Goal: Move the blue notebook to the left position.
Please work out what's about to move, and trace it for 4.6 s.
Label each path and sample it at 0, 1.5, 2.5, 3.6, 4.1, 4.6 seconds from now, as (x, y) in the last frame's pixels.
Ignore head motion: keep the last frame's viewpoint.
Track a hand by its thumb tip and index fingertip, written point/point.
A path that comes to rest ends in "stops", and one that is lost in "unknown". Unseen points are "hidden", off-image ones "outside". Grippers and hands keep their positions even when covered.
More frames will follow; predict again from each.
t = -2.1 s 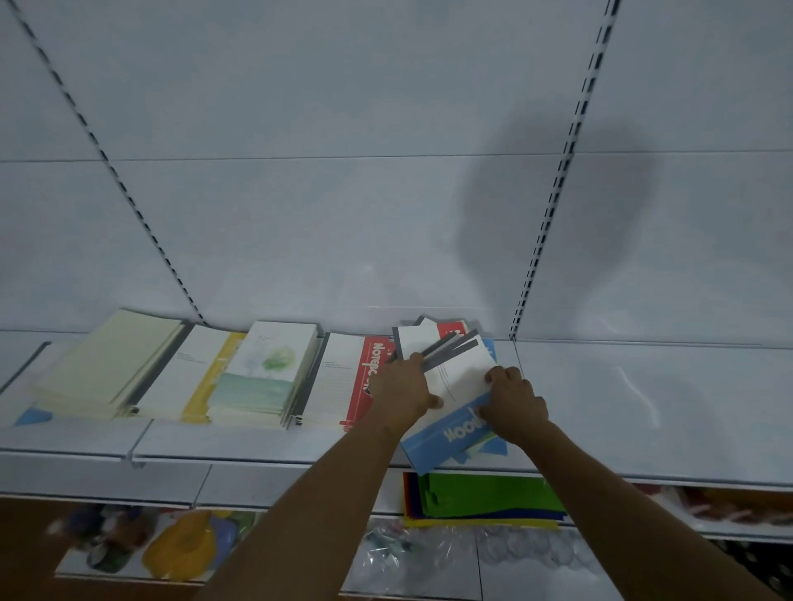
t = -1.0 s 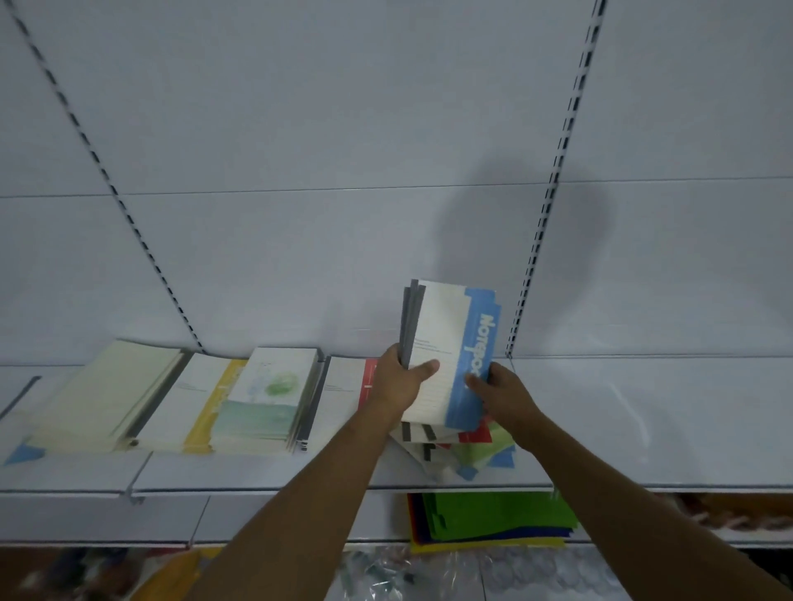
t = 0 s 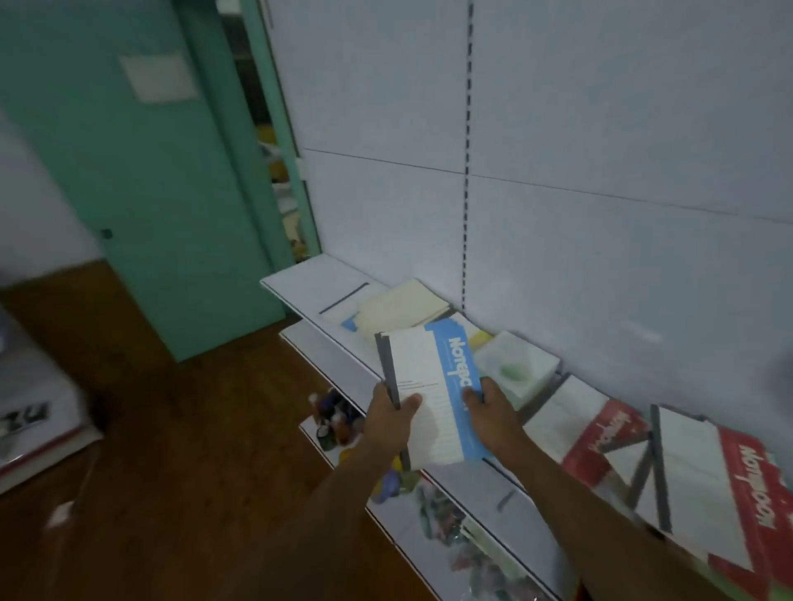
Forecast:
blue and white notebook bundle: (434, 393) (149, 290) (330, 281) (357, 306) (357, 302) (351, 297)
left hand: (415, 393)/(403, 389) (124, 306)/(119, 299) (297, 277)/(305, 272) (319, 321)/(341, 295) (322, 312)/(330, 301) (322, 295)/(330, 288)
right hand: (465, 386)/(468, 394) (161, 276)/(172, 286) (320, 280)/(331, 280) (336, 303)/(361, 303) (334, 299)/(364, 294) (332, 279)/(352, 278)

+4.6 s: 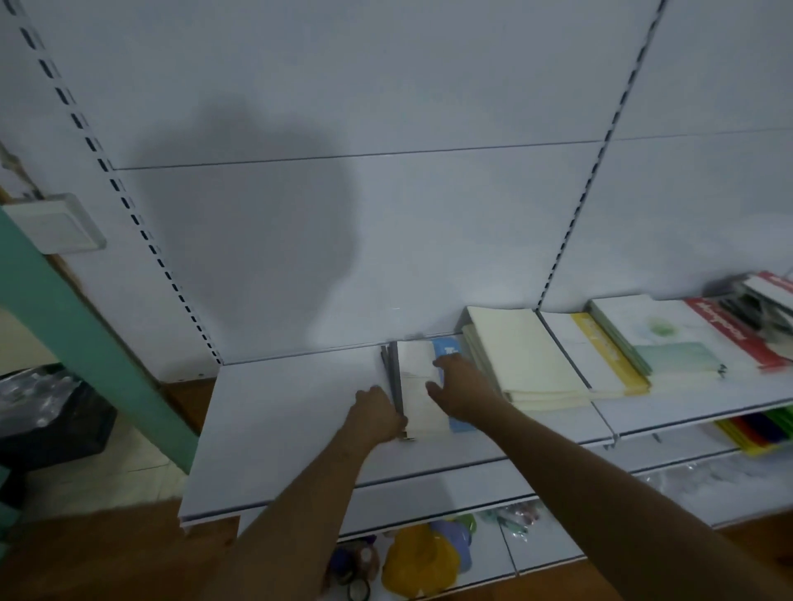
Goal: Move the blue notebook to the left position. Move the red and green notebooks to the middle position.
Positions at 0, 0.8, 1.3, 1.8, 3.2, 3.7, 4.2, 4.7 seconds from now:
blue and white notebook bundle: (428, 385) (449, 382) stops
red and white notebook bundle: (771, 290) (771, 290) (771, 290) (771, 290) outside (783, 319) (791, 321) outside
left hand: (412, 417)/(383, 399) outside outside outside outside outside outside outside
right hand: (425, 381)/(436, 358) outside outside outside outside outside outside outside

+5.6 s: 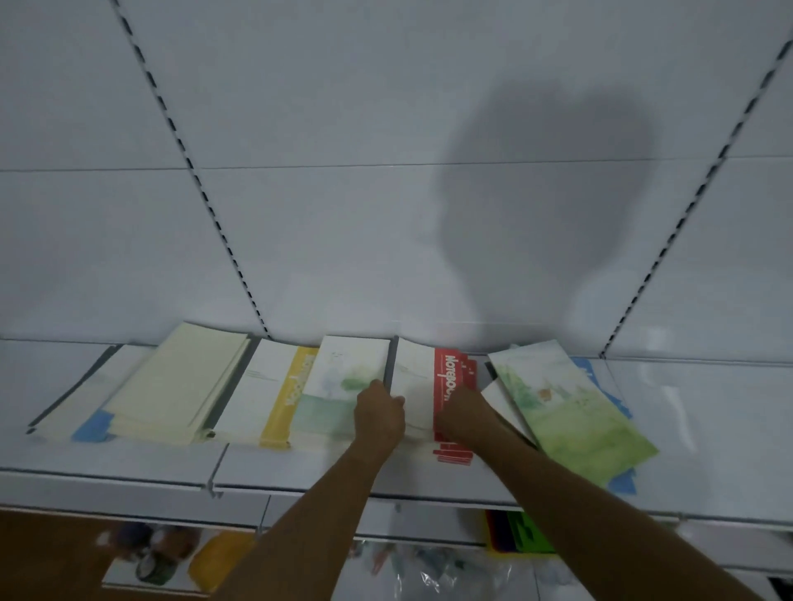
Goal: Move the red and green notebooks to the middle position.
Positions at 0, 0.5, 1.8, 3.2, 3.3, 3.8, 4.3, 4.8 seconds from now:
green illustrated notebook bundle: (567, 411) (567, 411) (574, 419) (539, 416) (528, 414) (491, 418) (291, 509) outside
left hand: (401, 394)/(386, 392) (415, 400)/(400, 398) (560, 416)/(518, 391) (500, 400)/(495, 373) (484, 398)/(483, 372) (460, 410)/(454, 377) (252, 537)/(212, 513) outside
right hand: (437, 423)/(441, 426) (440, 393)/(452, 393) (597, 431)/(613, 389) (561, 407)/(575, 384) (547, 405)/(571, 364) (502, 416)/(501, 394) (298, 497)/(294, 455) outside

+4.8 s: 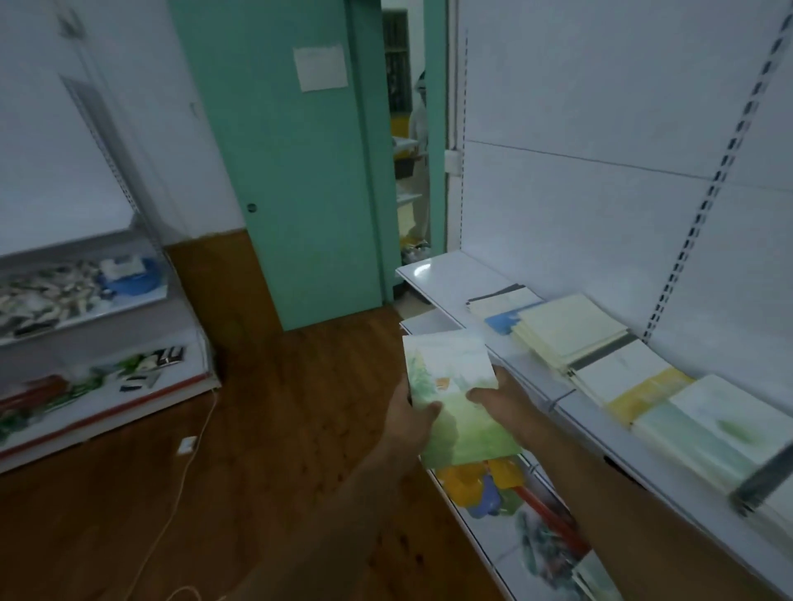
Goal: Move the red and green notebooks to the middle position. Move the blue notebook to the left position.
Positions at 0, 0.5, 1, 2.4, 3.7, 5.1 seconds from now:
green illustrated notebook bundle: (457, 397) (473, 364) (695, 392) (715, 424) stops
left hand: (440, 404)/(426, 377) (460, 368)/(440, 347) (659, 383)/(653, 359) (686, 407)/(689, 391) outside unknown
right hand: (468, 394)/(475, 373) (483, 363)/(491, 342) (706, 394)/(741, 387) (730, 428)/(757, 435) unknown

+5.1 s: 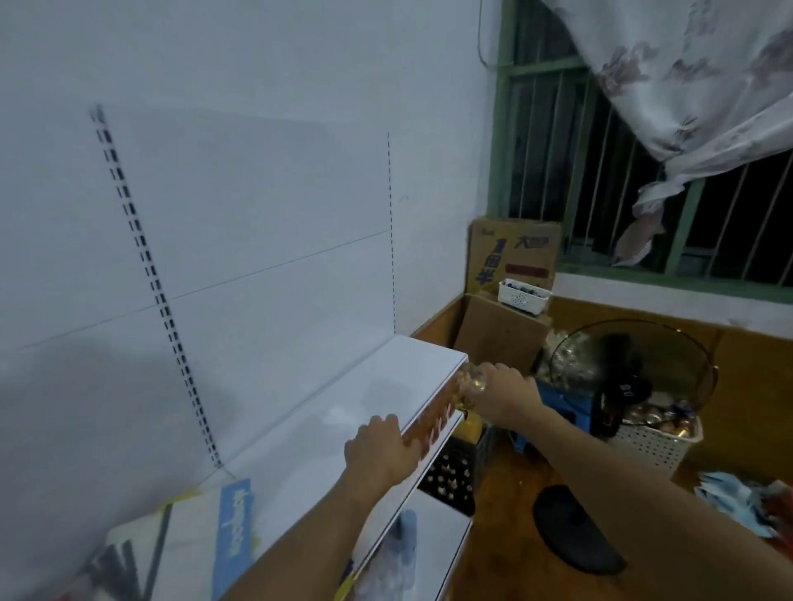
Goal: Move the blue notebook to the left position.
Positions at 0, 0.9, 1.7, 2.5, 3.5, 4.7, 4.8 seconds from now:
blue and white notebook bundle: (192, 545) (192, 545) (233, 540) (234, 568) outside hidden hidden
left hand: (421, 435)/(396, 427) (196, 538)/(152, 547) (207, 566)/(141, 589) (217, 578)/(176, 597) outside unknown
right hand: (464, 380)/(474, 370) (238, 465)/(240, 451) (257, 535)/(266, 507) (254, 561)/(270, 533) outside/(135, 596) unknown

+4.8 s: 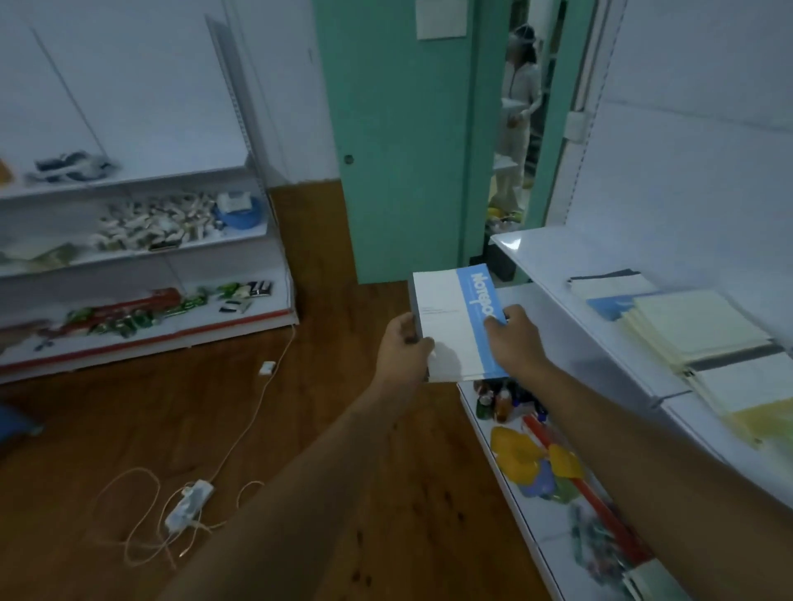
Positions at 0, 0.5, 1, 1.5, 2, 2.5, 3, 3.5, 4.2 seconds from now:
blue and white notebook bundle: (458, 323) (402, 254) (426, 204) (541, 200) (592, 237) (602, 260) (599, 257) (598, 254) (613, 239)
left hand: (428, 337)/(413, 316) (384, 274)/(369, 252) (408, 219)/(399, 205) (526, 217)/(530, 205) (574, 251)/(581, 243) (579, 279)/(594, 271) (579, 279)/(591, 276) (581, 281)/(586, 280) (737, 371)/outside
right hand: (488, 317)/(495, 322) (420, 246)/(427, 255) (444, 204)/(449, 206) (569, 219)/(576, 225) (597, 265)/(621, 268) (587, 290)/(626, 294) (586, 290)/(619, 298) (582, 290)/(623, 298) outside

